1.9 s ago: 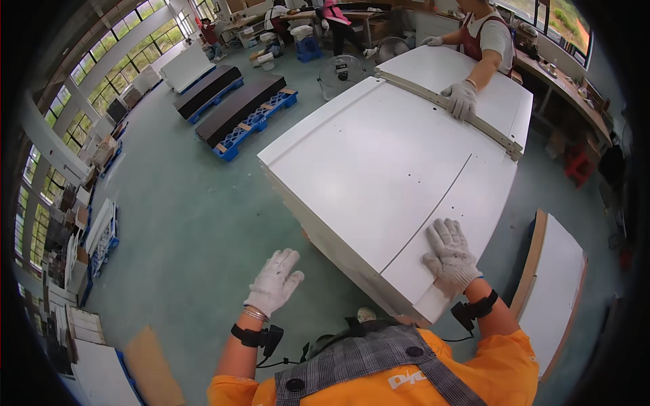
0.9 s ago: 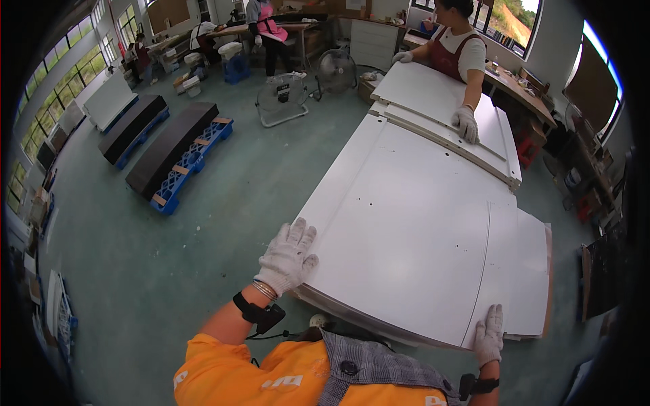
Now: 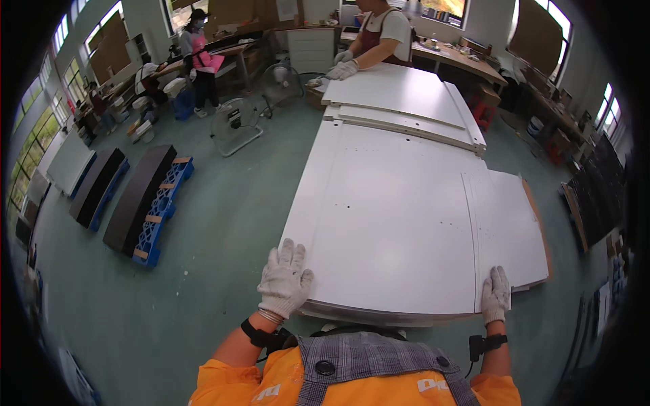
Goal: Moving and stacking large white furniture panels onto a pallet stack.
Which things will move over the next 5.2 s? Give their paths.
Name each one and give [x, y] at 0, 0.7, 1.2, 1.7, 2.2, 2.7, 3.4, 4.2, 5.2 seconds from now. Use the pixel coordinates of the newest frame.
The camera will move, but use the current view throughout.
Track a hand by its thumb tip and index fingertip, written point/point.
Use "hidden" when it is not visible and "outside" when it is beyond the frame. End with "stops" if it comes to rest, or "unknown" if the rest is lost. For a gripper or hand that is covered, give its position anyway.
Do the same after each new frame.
left hand: [310, 274]/[301, 247] [297, 275]/[288, 249] [298, 275]/[293, 251] [291, 272]/[291, 252] [291, 272]/[293, 250] [298, 278]/[293, 252] [301, 315]/[298, 283] [266, 272]/[249, 249] [291, 261]/[274, 230]
right hand: [490, 283]/[496, 271] [481, 281]/[489, 269] [483, 282]/[490, 270] [480, 279]/[487, 267] [480, 280]/[487, 269] [485, 283]/[492, 270] [490, 282]/[495, 269] [490, 281]/[496, 268] [506, 288]/[500, 290]

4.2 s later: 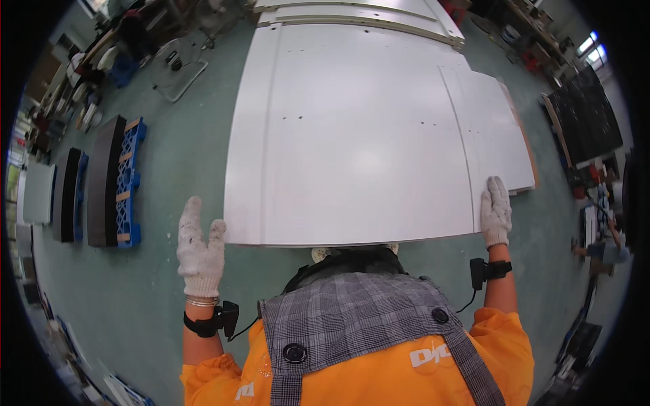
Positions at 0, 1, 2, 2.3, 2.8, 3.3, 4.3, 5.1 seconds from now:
left hand: [220, 223]/[196, 201] [248, 199]/[220, 168] [244, 201]/[220, 169] [247, 214]/[220, 181] [256, 228]/[223, 197] [258, 228]/[225, 196] [248, 218]/[217, 191] [201, 229]/[200, 214]
right hand: [487, 194]/[492, 179] [505, 204]/[499, 205] [488, 199]/[488, 208] [495, 214]/[495, 222] [495, 220]/[496, 229] [499, 218]/[498, 227] [494, 218]/[496, 223] [481, 248]/[483, 229]

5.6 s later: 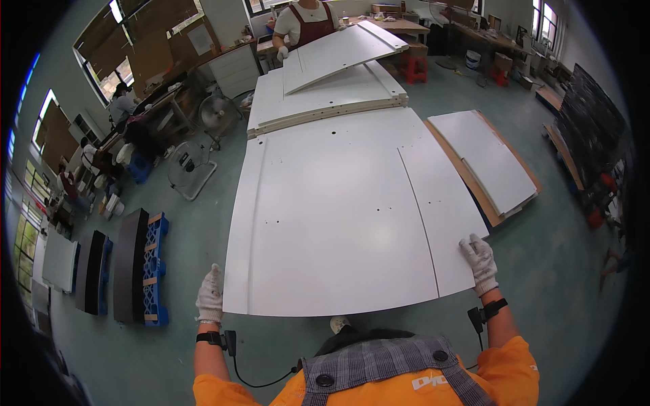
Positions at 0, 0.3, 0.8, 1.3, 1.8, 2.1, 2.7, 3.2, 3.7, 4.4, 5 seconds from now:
large white panel with groove and drilled holes: [340, 208] [344, 213] [338, 207] [325, 63] [311, 50] [315, 48] [311, 64] [322, 64] [316, 57] [337, 195] [339, 207]
left hand: [230, 285]/[214, 266] [234, 261]/[234, 259] [194, 246]/[202, 240] [160, 117]/[152, 102] [178, 67]/[180, 63] [189, 74]/[192, 73] [189, 80]/[182, 70] [194, 80]/[188, 63] [189, 61]/[194, 63] [196, 249]/[195, 241] [231, 297]/[244, 289]
right hand: [466, 257]/[462, 243] [470, 261]/[464, 246] [493, 224]/[489, 215] [484, 40]/[476, 49] outside/[443, 6] outside/[442, 8] [435, 6]/[429, 16] [439, 17]/[441, 33] [440, 23]/[438, 37] [487, 180]/[477, 172] [474, 222]/[463, 219]

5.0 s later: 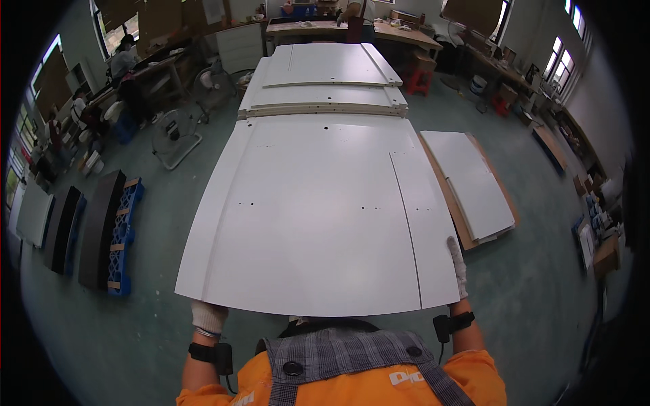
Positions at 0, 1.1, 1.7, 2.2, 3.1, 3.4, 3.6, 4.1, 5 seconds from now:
large white panel with groove and drilled holes: [320, 203] [332, 216] [333, 219] [321, 249] [287, 308] [279, 300] [284, 313] [272, 293] [281, 287]
left hand: [198, 277]/[212, 270] [256, 308]/[264, 304] [305, 304]/[309, 301] [271, 318]/[276, 314] [258, 382]/[259, 379] [238, 386]/[240, 385] [224, 386]/[226, 385] [216, 386]/[223, 382] [218, 378]/[227, 369]
right hand: [452, 244]/[441, 239] [434, 270]/[435, 268] [426, 270]/[412, 277] [410, 314]/[397, 314] [326, 404]/[322, 401] [365, 350]/[363, 331] [392, 276]/[395, 260] [369, 231]/[378, 224] [391, 231]/[389, 238]

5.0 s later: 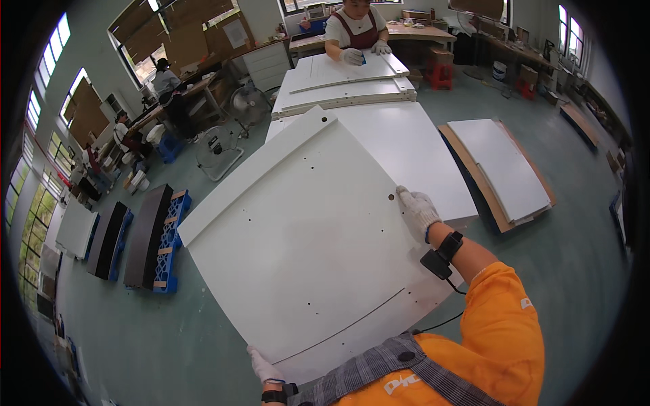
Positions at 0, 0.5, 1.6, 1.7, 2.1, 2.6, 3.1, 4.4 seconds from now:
large white panel with groove and drilled holes: [310, 249] [391, 268] [559, 345] [559, 346] [575, 316] [582, 254] [571, 211] [503, 195]
left hand: [247, 347]/[258, 343] [257, 335]/[256, 325] [536, 265]/[530, 265] [540, 263]/[534, 266] [550, 231]/[544, 235] [537, 193]/[531, 194] [534, 171]/[529, 173] [462, 169]/[453, 177]
right hand: [401, 188]/[406, 201] [512, 305]/[498, 308] outside outside outside/[521, 403] [572, 348]/[562, 346] [583, 290]/[570, 299] [543, 223]/[542, 235]

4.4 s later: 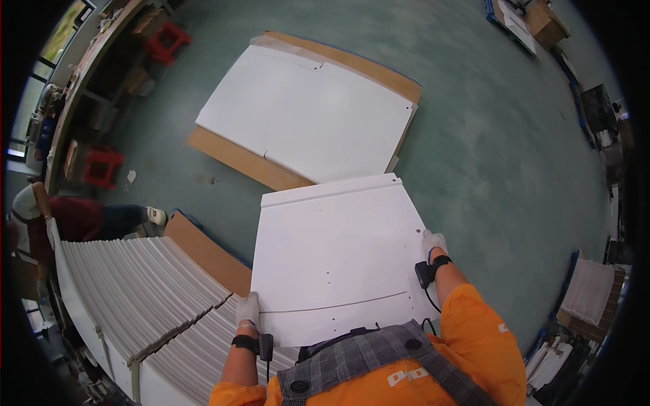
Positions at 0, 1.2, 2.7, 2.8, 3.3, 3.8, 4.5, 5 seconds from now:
large white panel with groove and drilled holes: [335, 254] [321, 155] [344, 145] [344, 145] [347, 147] [354, 145] [351, 142] [344, 139]
left hand: [252, 292]/[254, 300] [237, 146]/[236, 159] [278, 123]/[272, 127] [277, 123]/[272, 127] [278, 123]/[267, 123] [268, 130]/[261, 135] [268, 139]/[254, 135] [272, 144]/[262, 143]
right hand: [428, 229]/[432, 239] [408, 197]/[409, 218] [398, 182]/[399, 187] [399, 185]/[398, 189] [381, 201]/[384, 203] [377, 199]/[379, 201] [375, 199]/[377, 198] [380, 198]/[384, 200]

